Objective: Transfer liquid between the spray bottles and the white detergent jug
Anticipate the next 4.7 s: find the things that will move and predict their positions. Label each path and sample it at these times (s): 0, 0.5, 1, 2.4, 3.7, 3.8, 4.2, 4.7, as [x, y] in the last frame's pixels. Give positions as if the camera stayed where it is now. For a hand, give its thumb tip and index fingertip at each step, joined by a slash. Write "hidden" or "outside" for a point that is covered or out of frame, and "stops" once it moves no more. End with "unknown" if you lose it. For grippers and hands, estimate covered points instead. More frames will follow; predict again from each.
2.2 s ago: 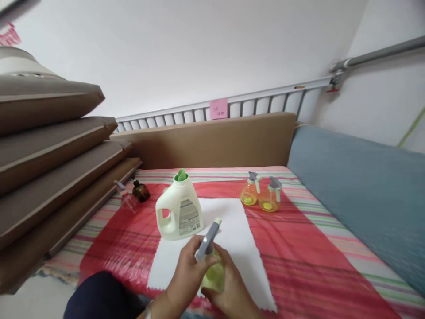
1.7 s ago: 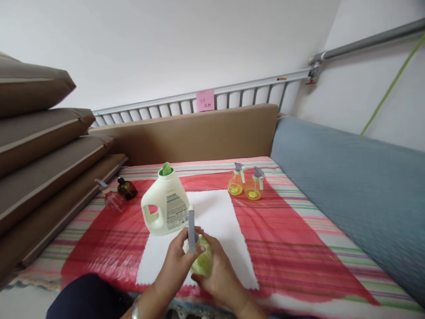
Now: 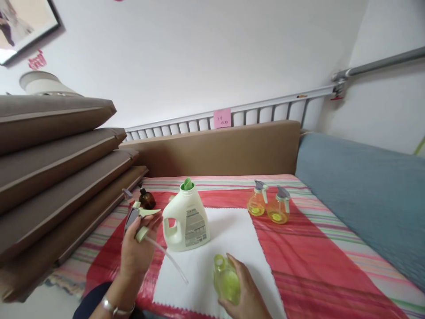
yellow translucent spray bottle: [226, 281] [229, 277] [230, 274] [254, 195] [253, 195] [253, 196] [251, 193] [250, 183]
grey and green spray head with tube: [136, 218] [155, 210] hidden [183, 204] [185, 203] stops
white detergent jug: [187, 220] [186, 219] hidden [197, 227] [198, 227] stops
left hand: [143, 216]/[149, 219] [158, 205]/[170, 203] unknown

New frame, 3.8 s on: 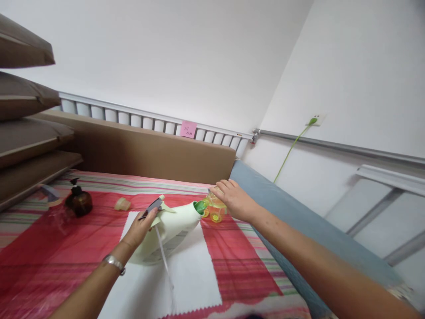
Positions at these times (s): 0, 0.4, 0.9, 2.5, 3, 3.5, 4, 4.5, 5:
yellow translucent spray bottle: [218, 202] [217, 200] [217, 193] [202, 222] [181, 275] [158, 296] [158, 295] [157, 291] [153, 284]
grey and green spray head with tube: [154, 208] [154, 208] [157, 208] [115, 214] [78, 210] [85, 208] [92, 206] [112, 216] [129, 237]
white detergent jug: [167, 232] [168, 233] [168, 232] [134, 236] [150, 237] stops
left hand: [156, 209]/[159, 212] [157, 208]/[160, 212] [159, 208]/[161, 212] [116, 212]/[132, 212] [81, 210]/[98, 204] unknown
right hand: [229, 203]/[210, 191] [226, 201]/[209, 191] [216, 200]/[206, 196] [196, 232]/[206, 207] [181, 296]/[186, 249] outside/[161, 264] outside/[162, 265] outside/[163, 258] [154, 318]/[160, 251]

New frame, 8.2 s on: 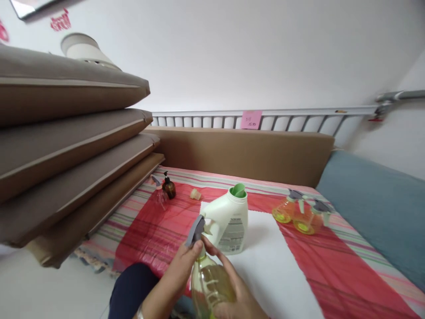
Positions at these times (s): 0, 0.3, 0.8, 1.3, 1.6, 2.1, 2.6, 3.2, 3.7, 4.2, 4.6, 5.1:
yellow translucent spray bottle: [212, 288] [212, 291] [216, 302] [216, 299] [210, 289] [213, 283] [215, 283] [213, 283] [214, 295] [213, 296] [209, 290] [212, 302]
grey and green spray head with tube: hidden [190, 228] [193, 231] [184, 231] [175, 230] [179, 228] [179, 228] [180, 225] [190, 228] [188, 228] [184, 228] [189, 232]
right hand: [220, 314]/[208, 246] [221, 301]/[207, 244] [224, 266]/[208, 259] [232, 261]/[216, 271] [230, 267]/[209, 268] [224, 298]/[221, 264] [225, 299]/[224, 263] [219, 314]/[225, 262] [230, 268]/[197, 299] [233, 274]/outside [226, 301]/[207, 282] [227, 271]/[193, 294]

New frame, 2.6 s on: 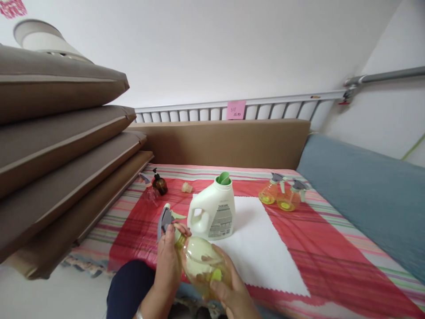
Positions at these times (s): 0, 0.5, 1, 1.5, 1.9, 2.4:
yellow translucent spray bottle: [205, 266] [203, 265] [205, 276] [204, 277] [200, 272] [204, 283]
grey and green spray head with tube: [167, 221] [168, 218] [177, 219] [175, 219] [172, 220] [176, 223]
left hand: [171, 223]/[183, 234] [170, 222]/[181, 233] [180, 225]/[190, 238] [176, 226]/[188, 240] [174, 226]/[184, 238] [182, 232]/[191, 242]
right hand: [213, 278]/[213, 247] [207, 291]/[214, 246] [220, 250]/[189, 282] [221, 255]/[192, 300] [215, 279]/[199, 266] [217, 254]/[186, 279]

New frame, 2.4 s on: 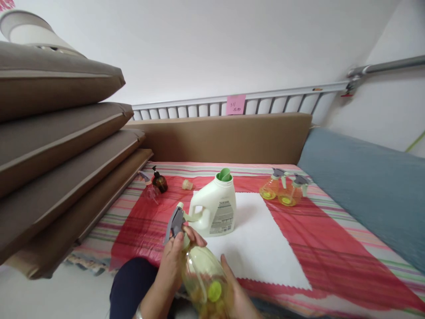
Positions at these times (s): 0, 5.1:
right hand: [218, 250]/[188, 276] [283, 195]/[301, 185]

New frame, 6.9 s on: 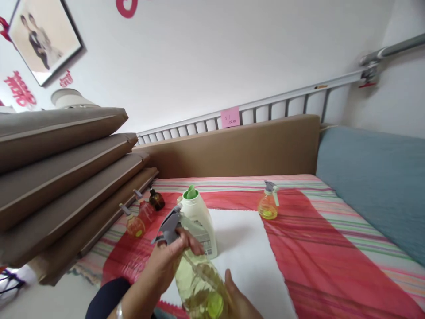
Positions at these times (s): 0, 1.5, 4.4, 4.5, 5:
white detergent jug: [197, 225] [197, 225] [202, 230] [204, 229] [213, 227]
yellow translucent spray bottle: [201, 285] [199, 269] [276, 226] [282, 222] [293, 205]
grey and green spray head with tube: [170, 226] [154, 228] [173, 212] [176, 211] [192, 205]
left hand: [187, 240]/[188, 247] [166, 225]/[176, 236] [180, 212]/[185, 211] unknown
right hand: [226, 270]/[193, 275] [220, 267]/[210, 247] [304, 230]/[288, 219] [314, 226]/[298, 216] [318, 197]/[304, 194]

